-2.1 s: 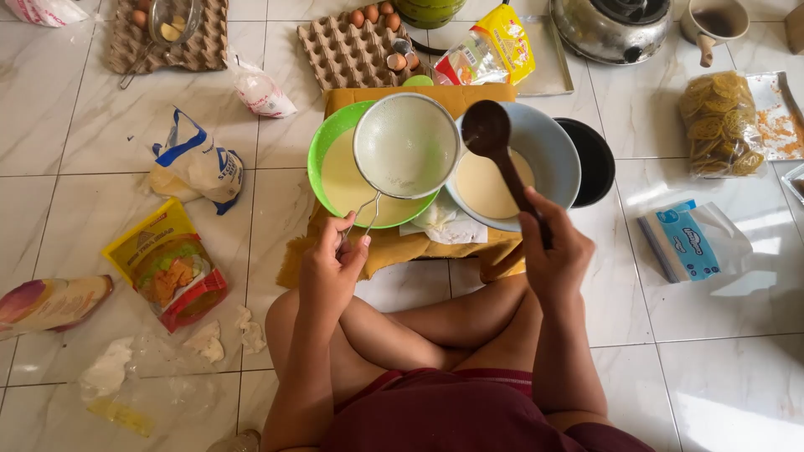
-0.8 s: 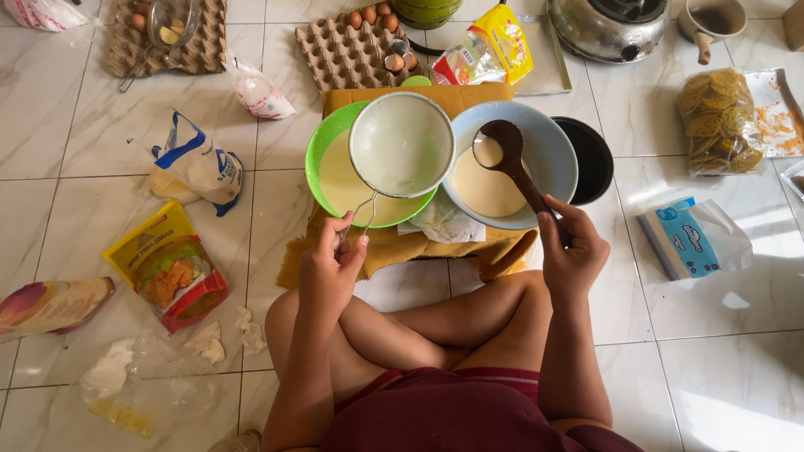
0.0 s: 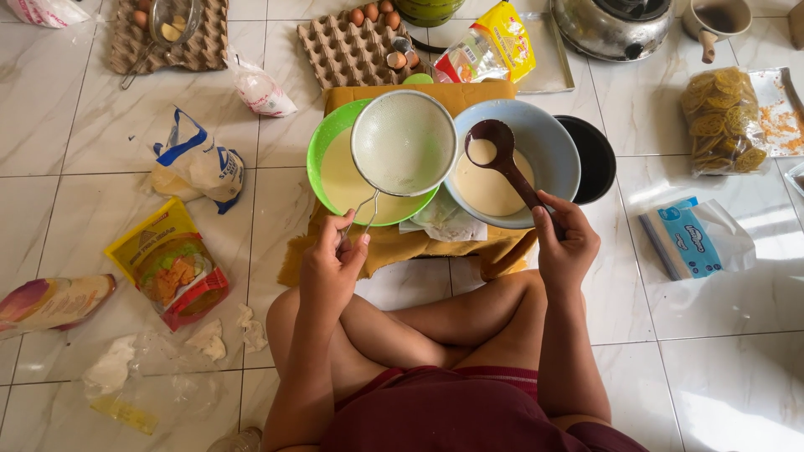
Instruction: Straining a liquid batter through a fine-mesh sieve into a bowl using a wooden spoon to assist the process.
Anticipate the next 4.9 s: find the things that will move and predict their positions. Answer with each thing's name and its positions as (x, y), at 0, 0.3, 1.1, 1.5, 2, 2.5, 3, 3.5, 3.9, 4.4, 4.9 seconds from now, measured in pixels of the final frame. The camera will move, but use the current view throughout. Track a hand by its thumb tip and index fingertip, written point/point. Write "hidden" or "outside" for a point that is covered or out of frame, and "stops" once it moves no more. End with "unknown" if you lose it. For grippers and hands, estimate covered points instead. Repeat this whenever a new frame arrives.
dark brown wooden ladle: (511, 173) (514, 174) (464, 145) (453, 130) (435, 177) (444, 177) (548, 170) (518, 173) (529, 202) (495, 190) (518, 186)
right hand: (539, 206)/(542, 192) (540, 205)/(544, 192) (490, 195)/(498, 168) (483, 187)/(479, 166) (462, 213)/(461, 192) (467, 214)/(467, 197) (572, 207)/(577, 190) (521, 198)/(529, 186) (549, 224)/(552, 214) (509, 216)/(512, 207) (527, 210)/(535, 200)

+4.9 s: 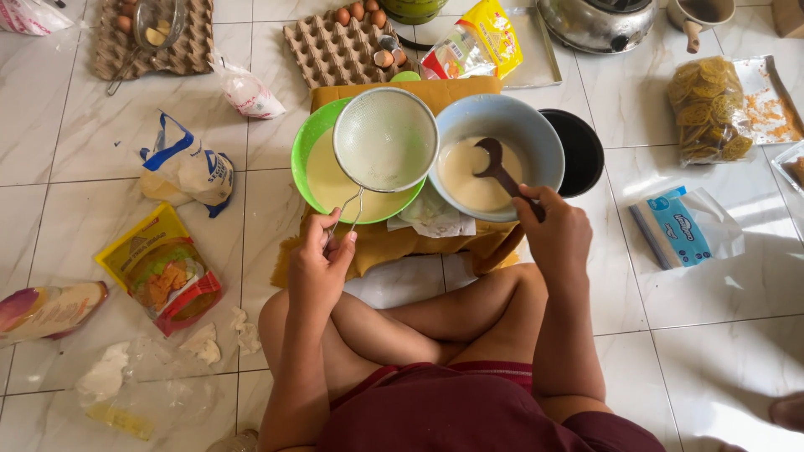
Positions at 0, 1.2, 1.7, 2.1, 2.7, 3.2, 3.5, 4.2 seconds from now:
dark brown wooden ladle: (505, 180) (534, 148) (503, 155) (434, 173) (435, 178) (513, 162) (500, 203) (492, 213)
right hand: (514, 203)/(522, 193) (551, 199)/(554, 178) (545, 207)/(543, 176) (458, 219)/(456, 193) (468, 223)/(460, 202) (548, 206)/(548, 184) (522, 224)/(524, 210) (552, 230)/(544, 219)

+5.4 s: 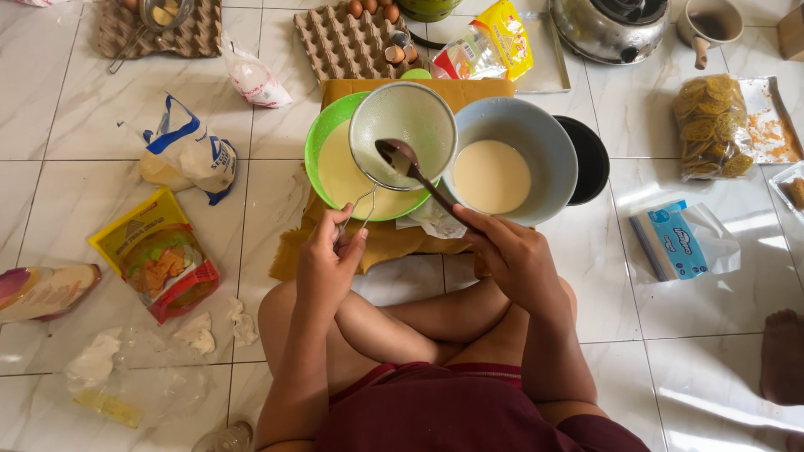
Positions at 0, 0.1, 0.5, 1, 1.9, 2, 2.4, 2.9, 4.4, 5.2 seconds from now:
dark brown wooden ladle: (427, 185) (439, 173) (440, 188) (430, 184) (528, 162) (534, 169) (501, 197) (549, 174) (437, 180) (453, 172)
right hand: (466, 236)/(456, 210) (473, 223)/(464, 199) (473, 224)/(469, 203) (462, 222)/(455, 202) (565, 209)/(564, 191) (566, 208)/(566, 191) (522, 223)/(523, 206) (564, 214)/(571, 191) (465, 221)/(462, 198) (477, 215)/(472, 192)

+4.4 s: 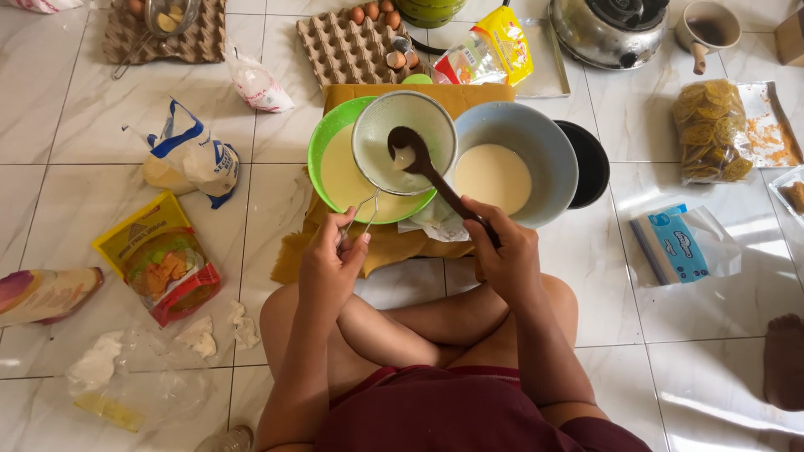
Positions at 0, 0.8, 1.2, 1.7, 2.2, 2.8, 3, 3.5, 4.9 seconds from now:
dark brown wooden ladle: (438, 182) (454, 174) (455, 180) (528, 170) (502, 203) (534, 176) (519, 185) (459, 177) (436, 186)
right hand: (466, 223)/(463, 200) (478, 217)/(473, 194) (482, 220)/(476, 197) (556, 213)/(558, 192) (521, 228)/(520, 209) (552, 219)/(555, 197) (556, 221)/(552, 202) (480, 235)/(489, 202) (465, 219)/(460, 201)

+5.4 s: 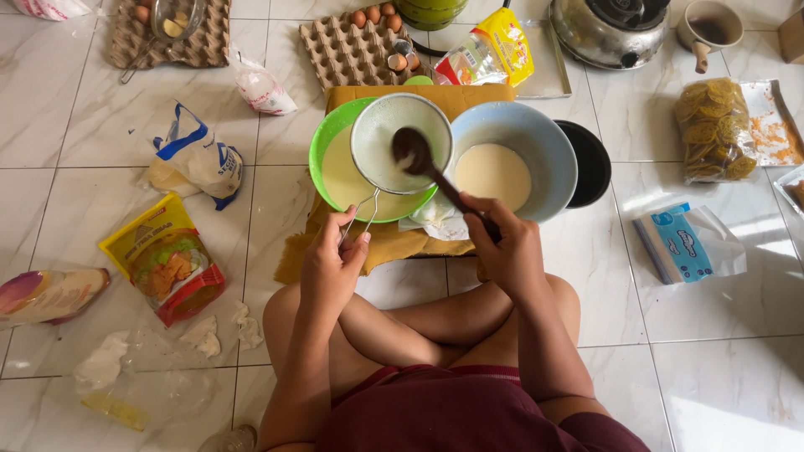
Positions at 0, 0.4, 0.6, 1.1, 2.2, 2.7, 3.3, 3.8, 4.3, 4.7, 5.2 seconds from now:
dark brown wooden ladle: (441, 181) (525, 162) (506, 198) (506, 192) (500, 198) (505, 193) (489, 173) (465, 170) (456, 175) (454, 180) (466, 173)
right hand: (470, 218)/(463, 201) (555, 200)/(555, 184) (529, 218)/(529, 205) (528, 215)/(526, 203) (526, 219)/(526, 208) (558, 219)/(551, 210) (520, 221)/(521, 192) (492, 222)/(494, 195) (486, 222)/(485, 198) (485, 225)/(484, 202) (493, 223)/(496, 197)

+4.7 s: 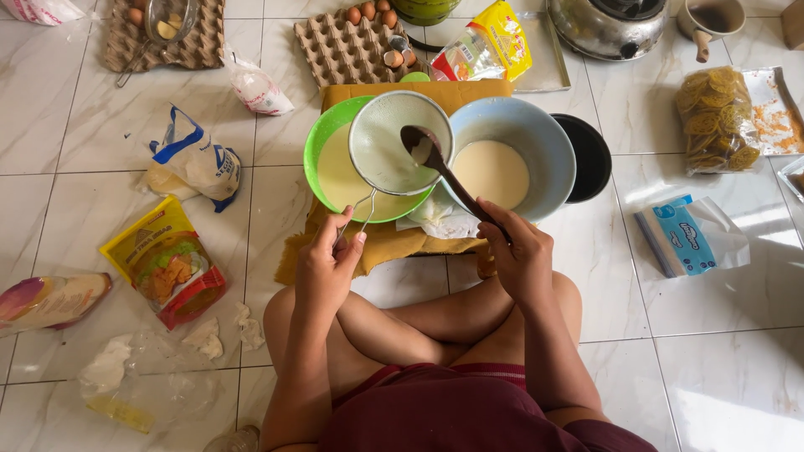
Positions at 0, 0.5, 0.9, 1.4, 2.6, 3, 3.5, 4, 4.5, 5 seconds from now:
fine-mesh sieve with wire handle: (400, 146) (395, 145) (396, 146) (394, 144) (369, 156) (379, 152) (341, 122) (372, 167) (363, 135) (338, 142)
dark brown wooden ladle: (450, 177) (462, 170) (465, 174) (523, 169) (538, 188) (542, 184) (542, 184) (540, 187) stops
left hand: (362, 237)/(357, 218) (362, 237)/(356, 218) (361, 237)/(355, 219) (360, 238)/(353, 217) (321, 227)/(312, 206) (334, 231)/(328, 203) (286, 218)/(281, 192) (305, 225)/(312, 201) (303, 220)/(300, 189) (270, 205)/(288, 177)
right hand: (482, 221)/(480, 198) (490, 219)/(492, 194) (498, 222)/(498, 198) (560, 211)/(557, 195) (564, 216)/(563, 201) (570, 213)/(568, 200) (571, 214)/(569, 200) (569, 217)/(567, 203) stops

